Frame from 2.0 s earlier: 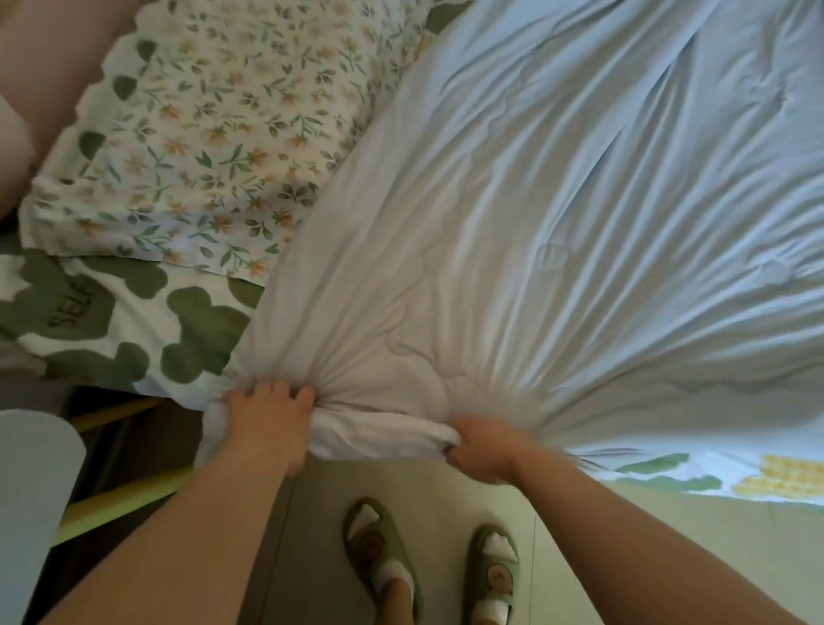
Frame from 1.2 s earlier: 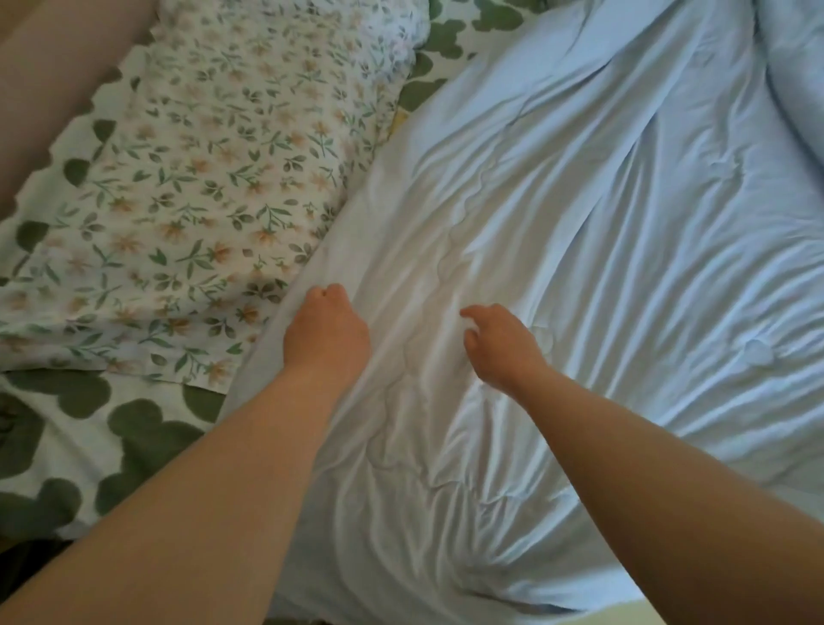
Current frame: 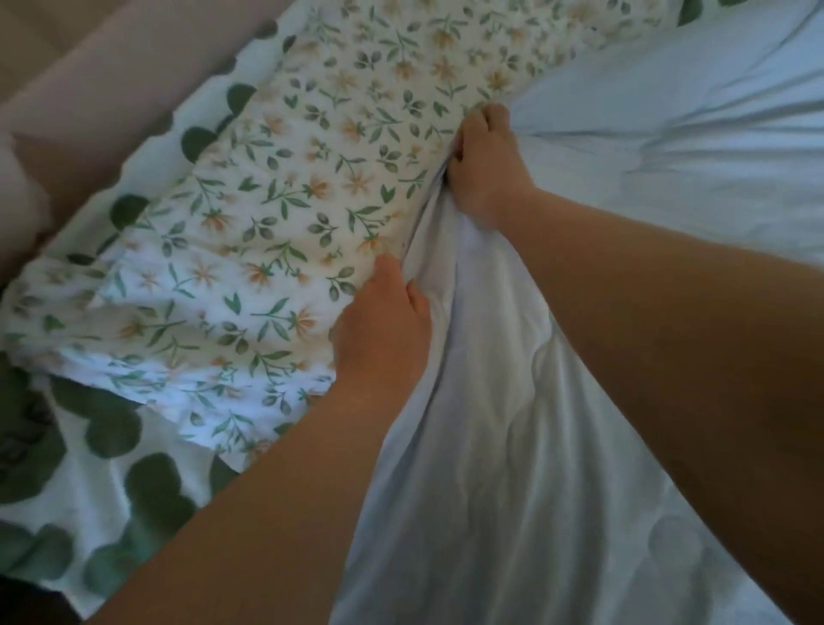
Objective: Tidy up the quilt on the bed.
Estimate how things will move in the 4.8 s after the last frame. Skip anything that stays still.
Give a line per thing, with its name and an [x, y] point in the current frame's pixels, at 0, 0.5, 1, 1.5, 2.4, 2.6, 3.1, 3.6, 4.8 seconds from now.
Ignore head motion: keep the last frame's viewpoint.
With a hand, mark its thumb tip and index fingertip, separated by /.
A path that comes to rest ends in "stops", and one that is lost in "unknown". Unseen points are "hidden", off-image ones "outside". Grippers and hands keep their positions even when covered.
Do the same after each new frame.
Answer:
light grey-blue quilt: [592, 387] [673, 360] [658, 458] [714, 592] outside outside outside outside outside
left hand: [406, 274]/[394, 281] [422, 377]/[386, 387] [327, 478]/[296, 475] outside/[386, 602] outside outside outside outside outside
right hand: [465, 149]/[465, 134] [440, 269]/[465, 216] [390, 461]/[430, 388] outside/[460, 533] outside outside outside outside outside

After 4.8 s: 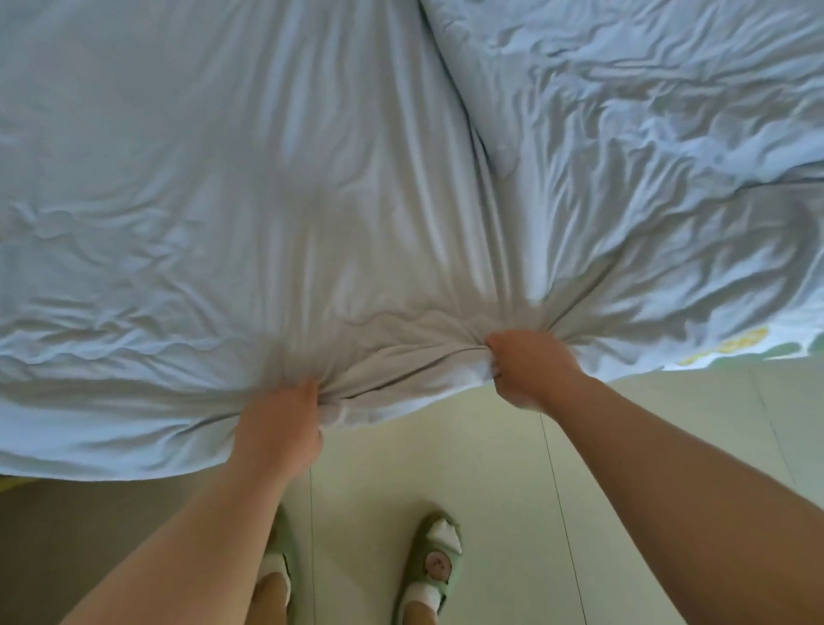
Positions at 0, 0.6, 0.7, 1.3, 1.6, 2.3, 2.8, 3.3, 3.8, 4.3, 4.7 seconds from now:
light grey-blue quilt: [386, 193] [426, 198] [436, 179] [522, 186] [574, 187] [623, 172] [617, 126] [584, 42] [540, 87] [499, 42] [616, 63]
green mouse-patterned bed sheet: [747, 345] [747, 345] [747, 345] [747, 345] [747, 345] [747, 345] [747, 345] [747, 345] [747, 345] [747, 345] [789, 243]
left hand: [312, 412]/[311, 384] [459, 359]/[470, 346] [446, 358]/[456, 347] [587, 386]/[585, 306] [652, 342]/[630, 275] [745, 337]/[716, 299] [741, 271]/[742, 265] [757, 115]/[688, 129] [741, 155]/[714, 136] [617, 104]/[563, 117] [678, 164]/[655, 116]
right hand: [506, 364]/[494, 358] [514, 339]/[524, 342] [500, 352]/[515, 342] [703, 359]/[661, 282] [719, 279]/[710, 272] [809, 284]/[817, 251] outside [757, 68]/[737, 78] outside outside [754, 178]/[738, 177]

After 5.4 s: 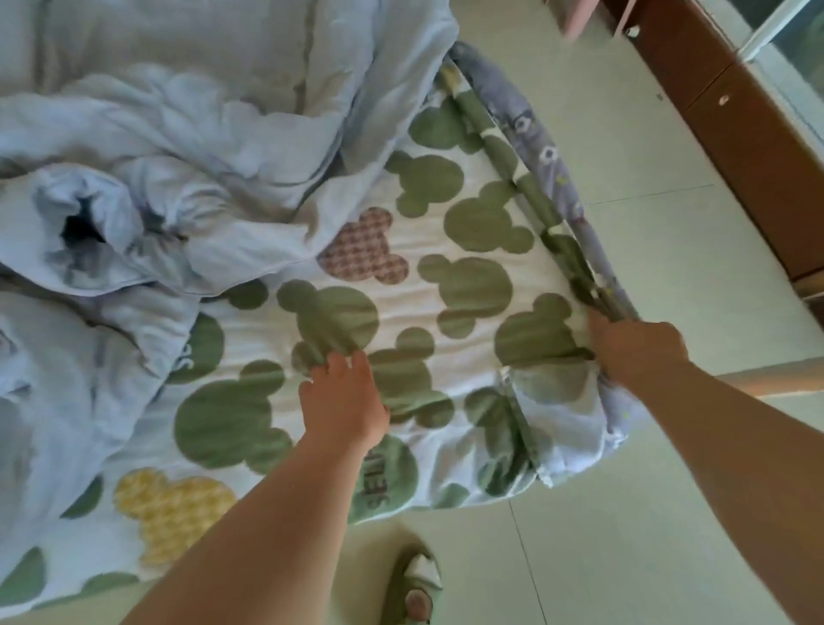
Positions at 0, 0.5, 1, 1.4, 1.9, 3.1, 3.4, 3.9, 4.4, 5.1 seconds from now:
light grey-blue quilt: [167, 167] [167, 167] [167, 167] [167, 167] [167, 167] [78, 262] [93, 304] [172, 301] [183, 317] [167, 284]
green mouse-patterned bed sheet: [406, 348] [421, 332] [411, 342] [488, 135] stops
purple floral mattress pad: [541, 161] [536, 141] [530, 143] stops
left hand: [375, 400]/[358, 351] [396, 398]/[375, 330] [430, 423]/[407, 352] [312, 370]/[277, 313] [71, 330]/outside [320, 534]/[314, 492] [299, 477]/[197, 501] [379, 537]/[388, 534] [433, 487]/[425, 468] [464, 514]/[422, 463]
right hand: [593, 349]/[604, 334] [593, 363]/[603, 308] [585, 434]/[586, 384] [439, 367]/[443, 331] [174, 285]/[163, 195] [494, 376]/[491, 366] [377, 390]/[355, 280] [502, 440]/[516, 436] [514, 315]/[464, 275] [580, 360]/[558, 330]

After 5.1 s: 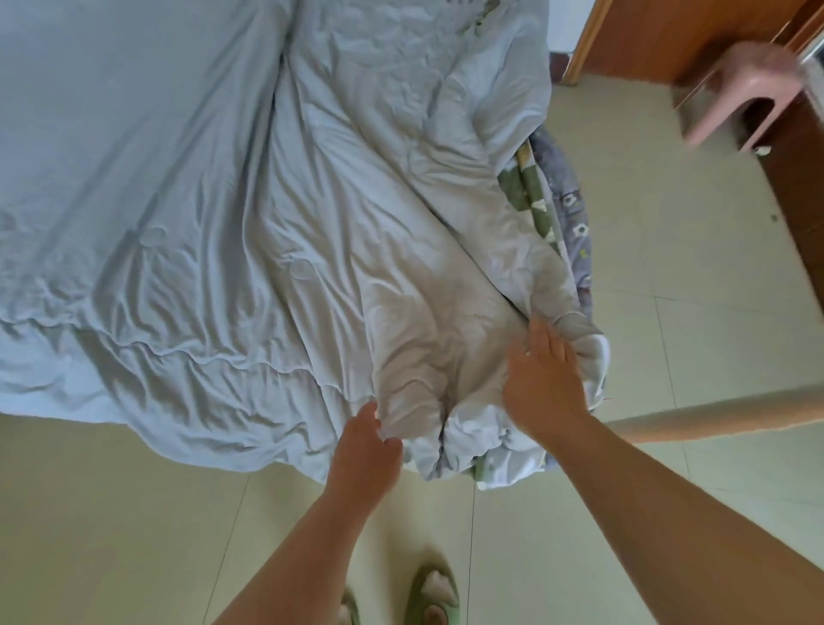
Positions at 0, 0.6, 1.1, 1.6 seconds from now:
light grey-blue quilt: [270, 232] [252, 185] stops
left hand: [389, 440]/[378, 400] [362, 437]/[373, 387] unknown
right hand: [515, 367]/[512, 344] [611, 466]/[605, 401] outside unknown

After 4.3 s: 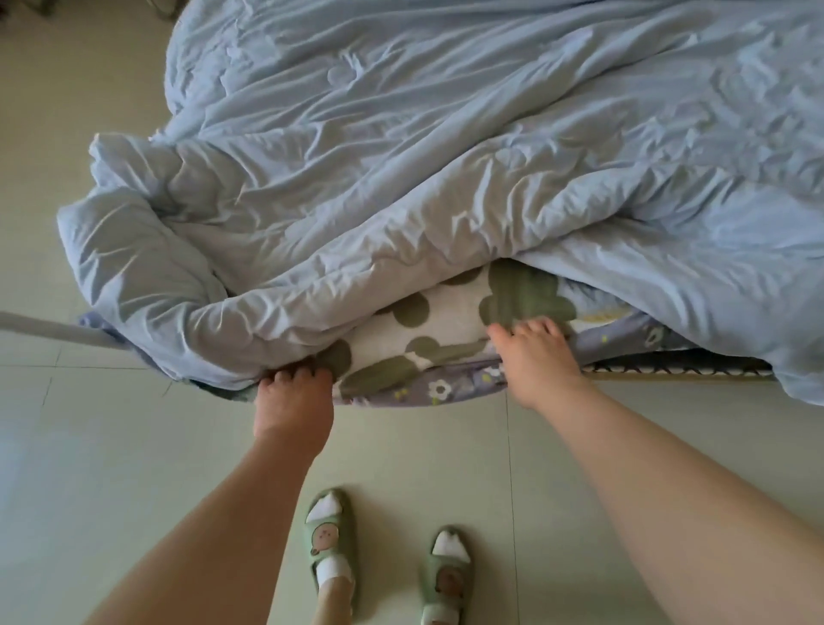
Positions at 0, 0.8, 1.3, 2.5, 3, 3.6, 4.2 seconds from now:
light grey-blue quilt: [476, 155] [460, 139] [414, 135] [402, 195] [525, 174] [641, 167] [562, 91]
green mouse-patterned bed sheet: [438, 329] [399, 372] stops
left hand: [320, 390]/[322, 376] [283, 346]/[287, 275] [239, 321]/[256, 279] [164, 381]/[171, 374] [558, 353]/[523, 322] [601, 282]/[564, 294] [541, 183]/[516, 170]
right hand: [513, 360]/[493, 327] [431, 314]/[426, 259] [389, 242]/[391, 229] [398, 416]/[401, 421] [641, 355]/[662, 340] outside [683, 130]/[670, 111]

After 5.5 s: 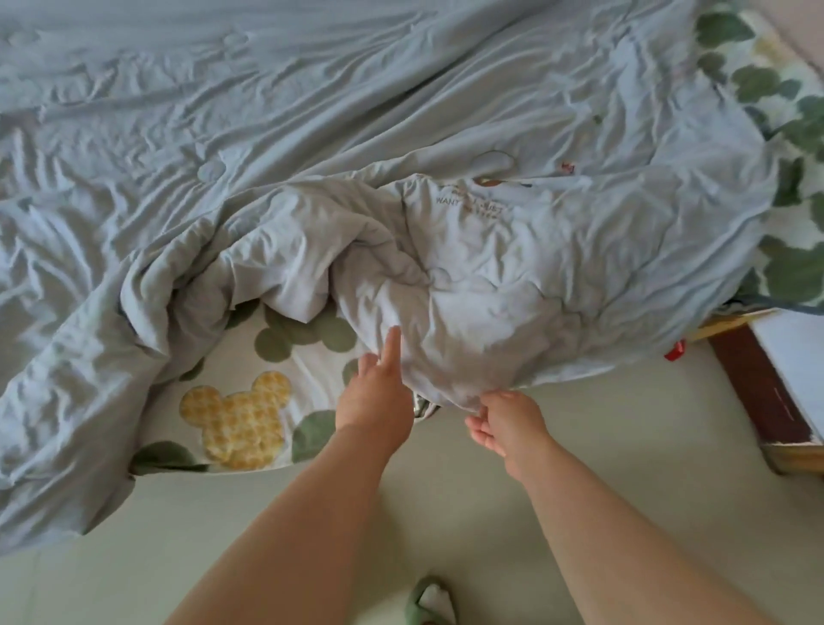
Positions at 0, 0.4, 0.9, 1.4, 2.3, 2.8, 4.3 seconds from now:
light grey-blue quilt: [360, 193] [384, 177] [383, 134] [288, 17] [341, 96] stops
green mouse-patterned bed sheet: [251, 399] [251, 399] [251, 399] [251, 399] [512, 261] [574, 265] [664, 235]
purple floral mattress pad: [216, 423] [216, 423] [216, 423] [216, 423] [593, 332] [686, 357] hidden
left hand: [394, 391]/[396, 323] [426, 356]/[443, 307] [546, 167]/[552, 170] outside [541, 345]/[546, 341] [608, 335]/[607, 346] [700, 349]/[696, 310]
right hand: [479, 403]/[472, 399] [496, 373]/[494, 377] [612, 249]/[591, 270] outside [634, 277]/[616, 282] [736, 279]/[722, 277] [809, 304]/outside

